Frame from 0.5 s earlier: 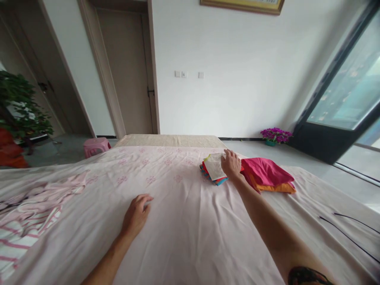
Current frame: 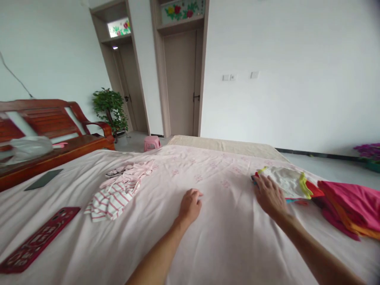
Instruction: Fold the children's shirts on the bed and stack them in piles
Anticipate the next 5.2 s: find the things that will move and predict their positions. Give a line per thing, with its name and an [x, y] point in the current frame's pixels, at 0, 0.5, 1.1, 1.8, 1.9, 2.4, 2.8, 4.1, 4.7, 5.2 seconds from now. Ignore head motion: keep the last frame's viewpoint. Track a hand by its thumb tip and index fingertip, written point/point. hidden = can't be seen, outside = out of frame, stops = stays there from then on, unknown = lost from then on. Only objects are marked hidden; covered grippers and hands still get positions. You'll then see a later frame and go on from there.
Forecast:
white shirt with red stripes: [114, 196] [114, 196] [177, 182] [182, 190] [184, 190] [190, 174] [212, 169] [215, 207] [213, 215] [213, 215]
left hand: [199, 202]/[204, 196] [128, 199]/[131, 191] [166, 165]/[167, 164] [182, 175]/[180, 166] [200, 173]/[195, 171] [198, 138]/[196, 136] [186, 130]/[184, 130] [192, 157]/[188, 158] [199, 194]/[197, 183] [176, 232]/[178, 224]
right hand: [255, 188]/[255, 178] [239, 211]/[236, 201] [241, 206]/[235, 198] [202, 169]/[200, 171] [200, 159]/[199, 162] [215, 181]/[215, 182] [248, 140]/[248, 138] [240, 163]/[237, 156] [230, 197]/[229, 186] [259, 240]/[252, 221]

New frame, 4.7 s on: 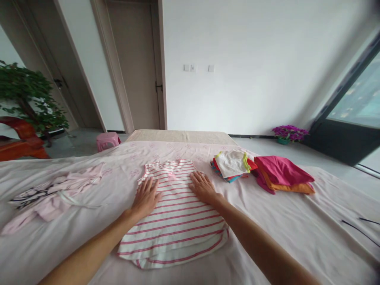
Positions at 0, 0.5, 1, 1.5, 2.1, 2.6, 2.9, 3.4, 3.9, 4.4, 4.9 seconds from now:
left hand: [161, 191]/[159, 179] [128, 246]/[131, 234] [127, 244]/[131, 242] [120, 237]/[121, 237] [109, 261]/[118, 254] [112, 273]/[126, 268] [156, 223]/[160, 212] [150, 209]/[154, 205] [165, 173]/[163, 167] [156, 169]/[153, 164] [156, 173]/[151, 166]
right hand: [191, 185]/[190, 175] [213, 221]/[208, 204] [221, 240]/[213, 231] [224, 235]/[219, 234] [233, 233]/[224, 228] [235, 242]/[227, 241] [199, 240]/[195, 217] [210, 208]/[206, 206] [171, 176]/[173, 169] [189, 169]/[193, 162] [185, 166]/[188, 160]

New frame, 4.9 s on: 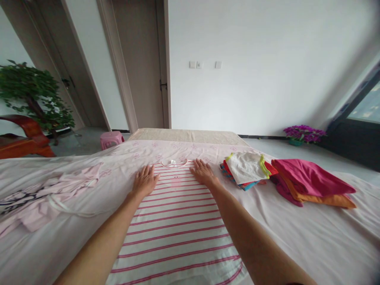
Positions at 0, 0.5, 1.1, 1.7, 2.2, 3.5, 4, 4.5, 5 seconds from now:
white shirt with red stripes: [177, 214] [177, 214] [177, 214] [177, 214] [177, 214] [186, 213] [200, 217] [212, 223] [211, 225]
left hand: [158, 175]/[153, 167] [169, 185]/[161, 174] [162, 207]/[156, 190] [145, 232]/[142, 210] [151, 253]/[150, 223] [150, 175]/[149, 179] [190, 155]/[188, 154] unknown
right hand: [191, 169]/[194, 162] [175, 189]/[177, 176] [182, 204]/[187, 187] [220, 219]/[220, 200] [210, 236]/[209, 211] [152, 254]/[142, 236] [207, 238]/[199, 222] [236, 238]/[222, 215] [221, 242]/[215, 215]

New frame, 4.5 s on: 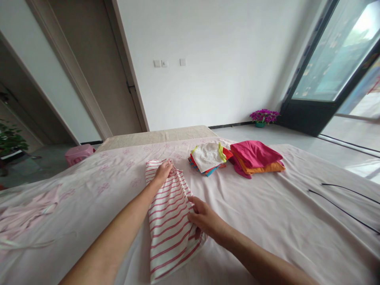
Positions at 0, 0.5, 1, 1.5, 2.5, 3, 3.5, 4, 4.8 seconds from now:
white shirt with red stripes: [171, 212] [168, 214] [168, 214] [162, 216] [156, 211] [157, 210] [160, 222] [160, 224] [167, 198]
right hand: [189, 218]/[181, 202] [179, 225]/[176, 204] [206, 216]/[189, 215] [199, 232]/[191, 233] [180, 207]/[171, 194] [193, 237]/[172, 228] [183, 276]/[168, 248] [178, 248]/[170, 235] [185, 191]/[181, 177]

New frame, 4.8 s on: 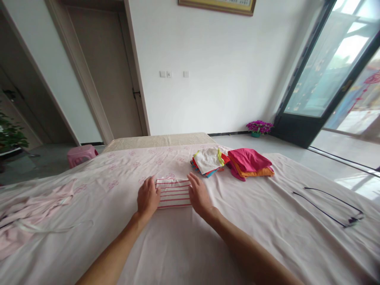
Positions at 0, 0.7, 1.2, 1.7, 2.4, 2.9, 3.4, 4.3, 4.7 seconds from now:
white shirt with red stripes: [174, 193] [173, 193] [173, 193] [199, 145] [209, 157] [205, 158] stops
pale pink butterfly-print shirt: [31, 215] [31, 215] [31, 215] [31, 215] [31, 215] [31, 215] outside [107, 196] [129, 201]
left hand: [159, 187]/[159, 180] [145, 199]/[143, 189] [135, 203]/[135, 194] [135, 202]/[136, 194] [135, 202]/[136, 194] [66, 212]/[70, 198] [42, 190]/[46, 194] [73, 183]/[77, 181] [104, 203]/[111, 196]
right hand: [190, 188]/[186, 176] [178, 181]/[177, 178] [170, 186]/[172, 181] [208, 146]/[208, 145] [216, 159]/[220, 152] [193, 180]/[188, 172] [182, 196]/[178, 191] [162, 174]/[161, 174] [180, 183]/[171, 177]

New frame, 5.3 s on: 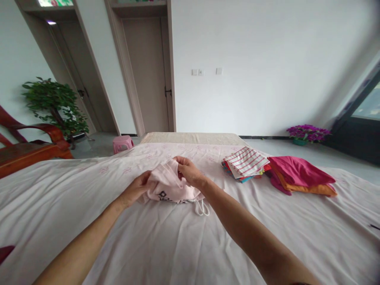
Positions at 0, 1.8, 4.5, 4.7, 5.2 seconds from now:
pale pink butterfly-print shirt: [171, 185] [171, 186] [171, 196] stops
right hand: [172, 167]/[174, 167] [209, 187]/[211, 176] [218, 182]/[217, 178] [229, 201]/[225, 196] [219, 225]/[211, 216]

